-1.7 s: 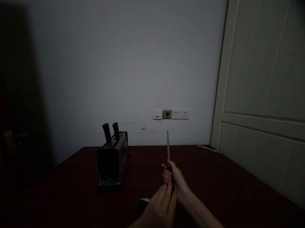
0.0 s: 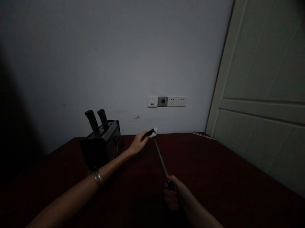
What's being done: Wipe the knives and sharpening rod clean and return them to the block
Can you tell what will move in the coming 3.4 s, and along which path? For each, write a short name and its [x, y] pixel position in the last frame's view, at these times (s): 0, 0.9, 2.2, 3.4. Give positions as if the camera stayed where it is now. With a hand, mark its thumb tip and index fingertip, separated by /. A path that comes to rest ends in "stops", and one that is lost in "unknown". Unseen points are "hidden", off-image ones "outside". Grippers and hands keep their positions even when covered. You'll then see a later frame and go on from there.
black and white cloth: [151, 133] [156, 153] [160, 162] [165, 166]
left hand: [148, 137]/[151, 132] [162, 146]/[158, 151] [166, 155]/[161, 161] [173, 167]/[166, 168]
right hand: [164, 174]/[168, 187] [164, 176]/[166, 186] [167, 186]/[173, 192] [165, 188]/[169, 188]

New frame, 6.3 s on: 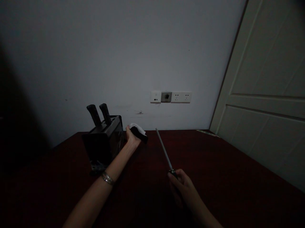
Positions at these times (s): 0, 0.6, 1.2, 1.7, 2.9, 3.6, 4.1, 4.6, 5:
steel sharpening rod with black handle: [169, 163] [166, 166] [166, 166] [164, 169] [171, 166] [169, 166] [170, 162] [171, 148] [170, 151]
black and white cloth: [138, 132] [157, 135] [157, 147] [156, 151] [171, 165] [162, 142] [158, 124] [153, 137] [153, 150]
left hand: [129, 125]/[135, 128] [154, 139]/[158, 131] [164, 141]/[163, 146] [164, 144]/[158, 151] [182, 161]/[172, 167] [170, 138]/[163, 143] [158, 116]/[156, 124] [151, 126]/[153, 131] [155, 148]/[153, 147]
right hand: [169, 172]/[173, 178] [167, 175]/[172, 180] [167, 175]/[172, 180] [165, 177]/[170, 182] [169, 181]/[175, 180] [168, 183]/[174, 183] [169, 183]/[175, 184] [167, 166]/[172, 167] [165, 166]/[167, 170]

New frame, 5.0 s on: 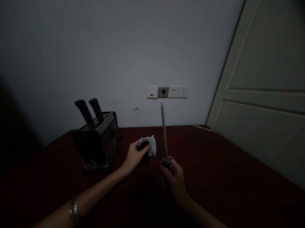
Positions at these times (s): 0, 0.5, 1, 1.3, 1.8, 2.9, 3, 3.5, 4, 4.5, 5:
steel sharpening rod with black handle: [166, 148] [163, 149] [162, 148] [162, 149] [163, 149] [162, 149] [163, 148] [163, 148] [162, 146] [159, 150] [157, 150]
black and white cloth: [148, 147] [161, 164] [159, 167] [162, 170] [156, 169] [155, 164] [149, 157] [147, 151] [153, 159] [157, 166] [161, 171]
left hand: [150, 145]/[148, 144] [161, 167]/[165, 161] [162, 173]/[164, 163] [163, 177]/[167, 165] [160, 176]/[163, 164] [156, 168]/[159, 160] [151, 157]/[154, 152] [147, 149]/[149, 147] [155, 161]/[158, 154] [158, 169]/[161, 160] [161, 173]/[165, 165]
right hand: [160, 164]/[163, 167] [160, 167]/[158, 160] [160, 169]/[158, 162] [160, 172]/[158, 165] [159, 171]/[158, 170] [158, 169]/[159, 171] [159, 168]/[160, 170] [159, 164]/[165, 169] [160, 164]/[158, 165] [159, 167]/[157, 164] [160, 171]/[157, 165]

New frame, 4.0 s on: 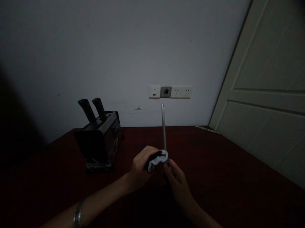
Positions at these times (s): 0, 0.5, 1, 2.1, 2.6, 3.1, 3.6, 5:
black and white cloth: [157, 160] [161, 167] [165, 172] [150, 154] [157, 164] [157, 170] [158, 161] [154, 158]
left hand: [159, 162]/[162, 155] [161, 170]/[165, 161] [165, 175]/[169, 166] [151, 152]/[154, 149] [159, 168]/[164, 160] [160, 173]/[165, 163] [159, 160]/[162, 159] [155, 160]/[160, 152]
right hand: [163, 165]/[161, 166] [162, 168]/[160, 165] [163, 172]/[160, 166] [161, 168]/[166, 171] [163, 168]/[167, 170] [163, 171]/[167, 173] [166, 170]/[167, 174] [166, 164]/[166, 171]

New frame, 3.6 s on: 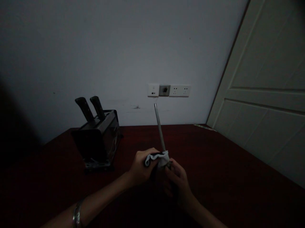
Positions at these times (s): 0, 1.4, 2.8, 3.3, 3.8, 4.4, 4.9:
black and white cloth: [158, 160] [154, 156] [149, 149] [163, 170] [154, 157] [157, 162] [153, 159]
left hand: [158, 158]/[162, 158] [155, 158]/[159, 150] [148, 150]/[151, 144] [163, 179]/[168, 162] [153, 158]/[157, 155] [157, 162]/[161, 158] [154, 160]/[158, 158]
right hand: [165, 168]/[166, 172] [166, 162]/[165, 169] [166, 161]/[162, 160] [162, 168]/[161, 163] [165, 164]/[163, 172] [161, 167]/[165, 170] [162, 168]/[163, 171]

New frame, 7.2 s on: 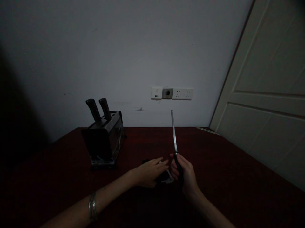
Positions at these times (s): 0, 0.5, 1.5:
steel sharpening rod with black handle: [175, 146] [170, 147] [168, 146]
black and white cloth: [162, 175] [161, 177] [146, 166]
left hand: [158, 185]/[170, 167] [167, 181]/[167, 162] [173, 193]/[180, 190]
right hand: [176, 155]/[171, 156] [172, 156]/[168, 160] [170, 158]/[163, 161]

